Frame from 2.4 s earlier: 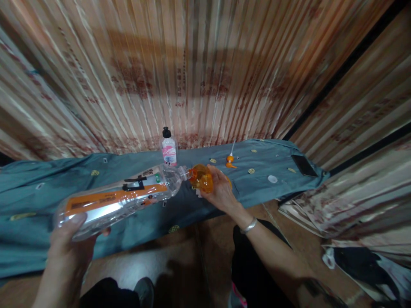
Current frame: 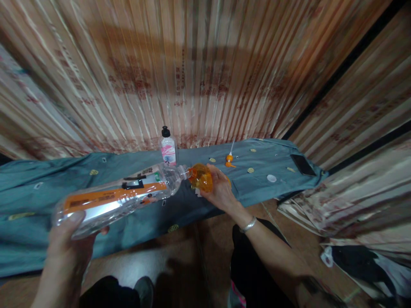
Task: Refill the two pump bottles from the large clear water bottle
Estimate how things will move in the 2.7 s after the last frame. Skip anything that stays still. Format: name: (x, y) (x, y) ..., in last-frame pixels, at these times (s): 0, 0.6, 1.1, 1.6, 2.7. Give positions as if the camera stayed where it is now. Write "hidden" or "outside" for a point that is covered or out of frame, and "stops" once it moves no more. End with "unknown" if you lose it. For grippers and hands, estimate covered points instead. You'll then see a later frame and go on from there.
large clear water bottle with orange label: (118, 198) (118, 197) (118, 198) (118, 196) (125, 191)

